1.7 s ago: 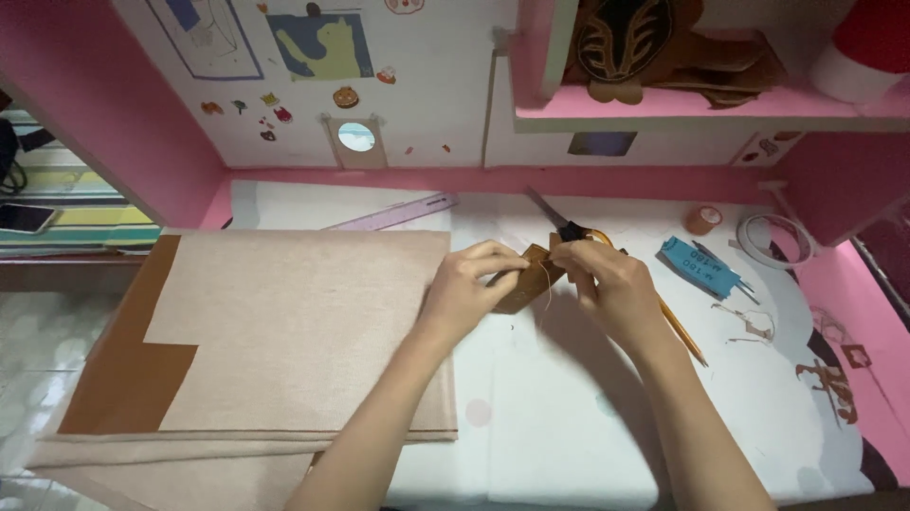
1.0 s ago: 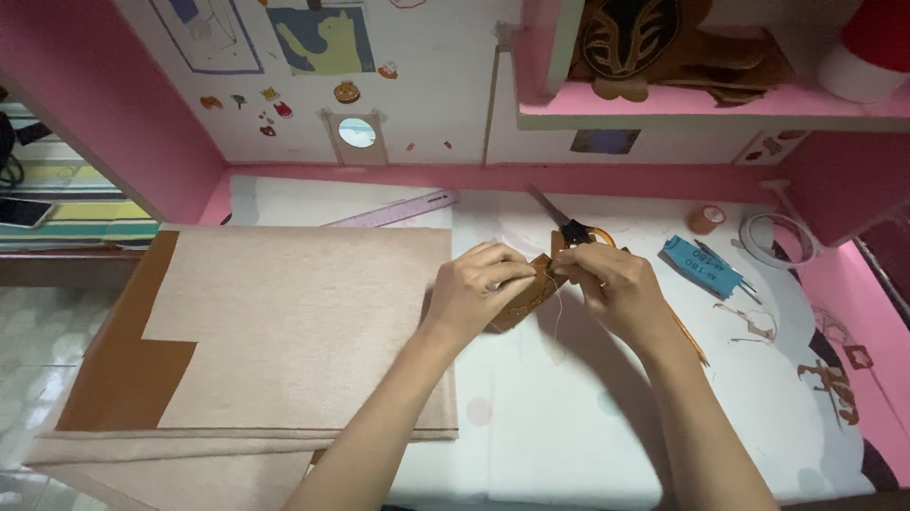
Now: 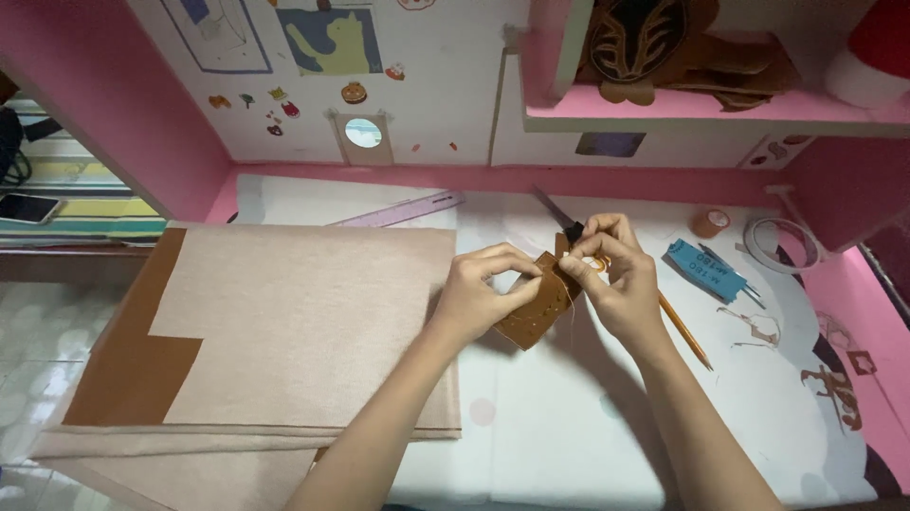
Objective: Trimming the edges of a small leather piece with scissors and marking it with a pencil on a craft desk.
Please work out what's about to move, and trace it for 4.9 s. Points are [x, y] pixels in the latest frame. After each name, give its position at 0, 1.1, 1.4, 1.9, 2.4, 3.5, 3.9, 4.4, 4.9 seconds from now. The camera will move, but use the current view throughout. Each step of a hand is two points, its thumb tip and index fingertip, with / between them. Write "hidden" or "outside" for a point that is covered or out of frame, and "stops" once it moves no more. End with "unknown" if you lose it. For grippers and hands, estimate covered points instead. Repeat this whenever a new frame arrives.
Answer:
small brown leather piece: [537, 302] [553, 289] [561, 288] [568, 290] [554, 308] [506, 213] [522, 209] [530, 214] [537, 230]
sewing needle with thread: [560, 265] [561, 260] [556, 259] [546, 274] [569, 257] [541, 248] [550, 252] [534, 262] [558, 250]
left hand: [541, 283]/[544, 276] [532, 267]/[530, 271] [530, 267]/[529, 270] [542, 279]/[541, 265] [538, 299]/[538, 287] [509, 237]/[509, 224] [520, 244]/[520, 231] [525, 255]/[524, 241] [539, 263]/[538, 256]
right hand: [563, 259]/[570, 264] [558, 264]/[558, 264] [578, 254]/[579, 253] [548, 276]/[553, 236] [565, 247]/[574, 233] [547, 257]/[545, 258] [568, 240]/[557, 235] [534, 273]/[535, 262] [571, 240]/[567, 243]

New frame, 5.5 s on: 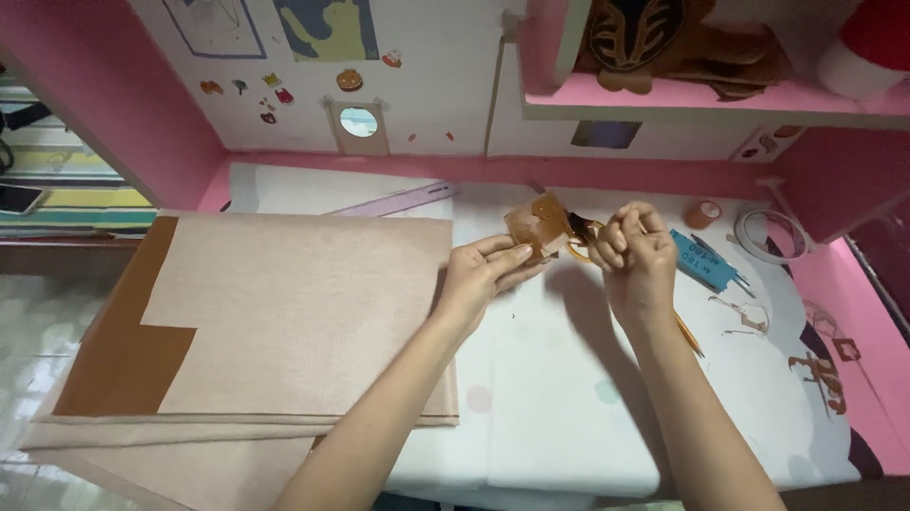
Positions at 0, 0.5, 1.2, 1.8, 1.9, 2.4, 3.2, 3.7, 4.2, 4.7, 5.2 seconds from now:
small brown leather piece: [539, 226] [494, 201] [487, 199] [482, 192] [479, 194] [527, 211] [542, 213] [550, 210] [547, 218] [547, 216] [553, 210]
sewing needle with thread: [611, 223] [705, 212] [762, 212] [755, 202] [732, 199] [551, 230] [547, 244] [549, 246] stops
left hand: [536, 251]/[533, 243] [482, 218]/[478, 220] [473, 215]/[467, 222] [468, 211]/[460, 216] [468, 210]/[468, 211] [513, 222]/[518, 223] [529, 236]/[533, 229] [531, 242]/[534, 232] [533, 245]/[534, 233] [537, 238]/[538, 234] [535, 238]/[537, 241]
right hand: [635, 209]/[623, 211] [733, 199]/[721, 213] [771, 206]/[767, 215] [763, 198]/[753, 205] [748, 195]/[735, 200] [563, 240]/[553, 228] [545, 247]/[545, 245] [552, 245]/[551, 247] stops

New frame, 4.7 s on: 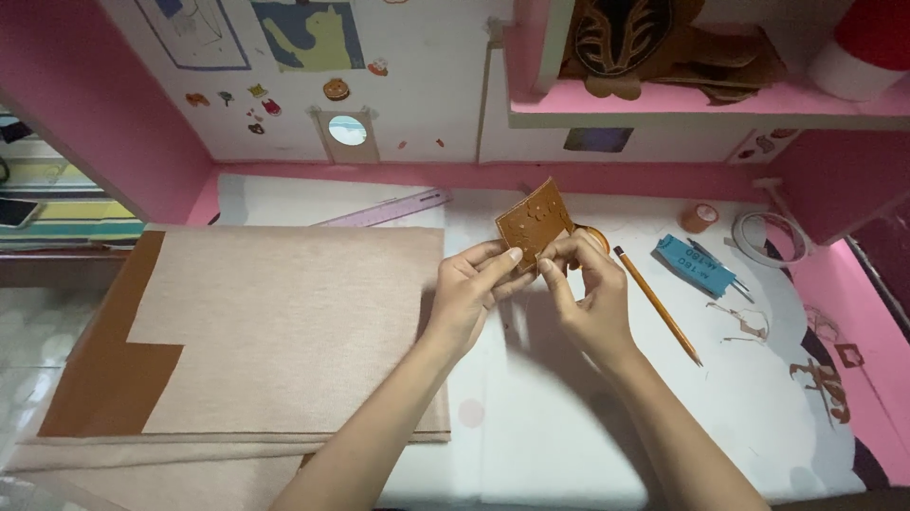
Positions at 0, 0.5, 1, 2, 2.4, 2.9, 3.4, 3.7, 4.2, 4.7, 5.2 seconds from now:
small brown leather piece: [536, 226] [541, 220] [546, 218] [547, 219] [548, 218] [548, 218] [546, 220] [547, 219] [528, 209] stops
left hand: [526, 249]/[527, 244] [523, 250]/[526, 252] [528, 254]/[531, 251] [536, 250]/[535, 248] [535, 249]/[537, 245] [533, 252]/[537, 247] [531, 256]/[532, 251] [534, 252]/[536, 246] [506, 243]/[510, 239] [523, 247]/[527, 242] [512, 246]/[513, 231]

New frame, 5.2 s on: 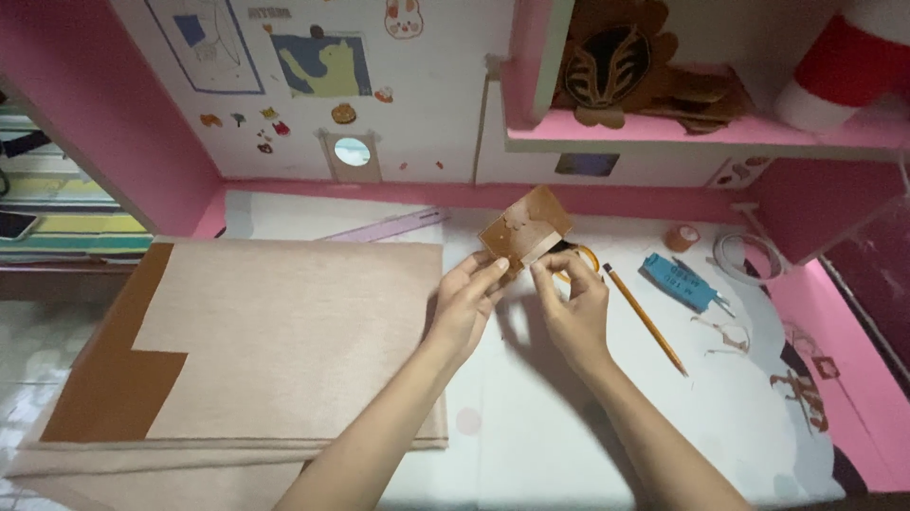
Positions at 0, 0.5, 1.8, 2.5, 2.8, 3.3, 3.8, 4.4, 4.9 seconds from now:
small brown leather piece: [525, 231] [514, 260] [500, 279] [514, 302] [514, 311] [508, 278] [484, 271] [497, 285] [504, 287]
sewing needle with thread: [532, 265] [552, 250] [518, 275] [519, 271] [536, 273] [600, 253] [729, 237] [625, 230] [527, 270]
left hand: [508, 260]/[508, 248] [483, 254]/[484, 239] [509, 276]/[496, 278] [515, 282]/[512, 273] [517, 281]/[512, 283] [513, 268]/[501, 266] [486, 250]/[479, 260] [507, 268]/[502, 259] [512, 276]/[507, 266]
right hand: [533, 265]/[533, 266] [562, 257]/[556, 248] [521, 279]/[523, 279] [523, 270]/[524, 270] [551, 258]/[549, 269] [616, 233]/[617, 239] [759, 223]/[754, 235] [641, 225]/[632, 214] [534, 284]/[530, 277]

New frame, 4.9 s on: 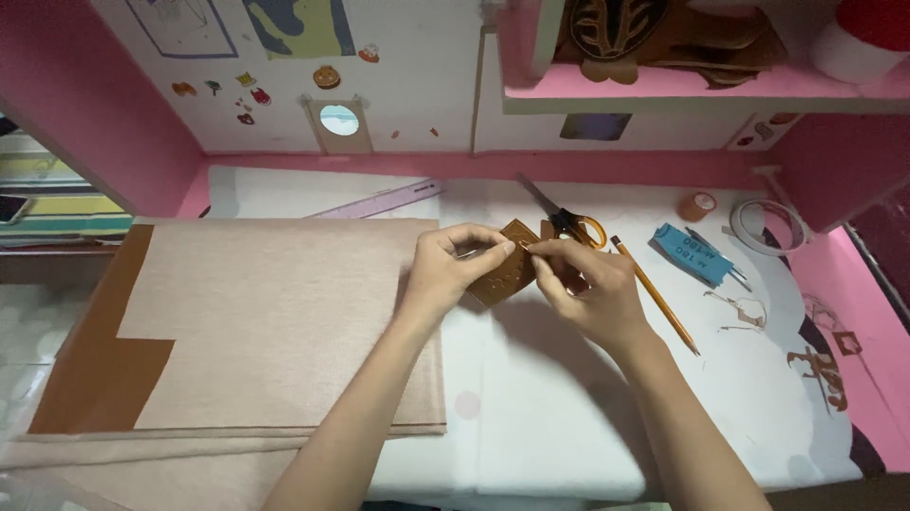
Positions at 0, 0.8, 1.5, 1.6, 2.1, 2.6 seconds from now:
small brown leather piece: [503, 265] [503, 265] [503, 271] [499, 275] [497, 278] [492, 280]
right hand: [535, 262]/[531, 254] [535, 255]/[523, 244] [545, 258]/[533, 254] [548, 256]/[537, 255] [553, 249]/[547, 257] [544, 252]/[534, 257]

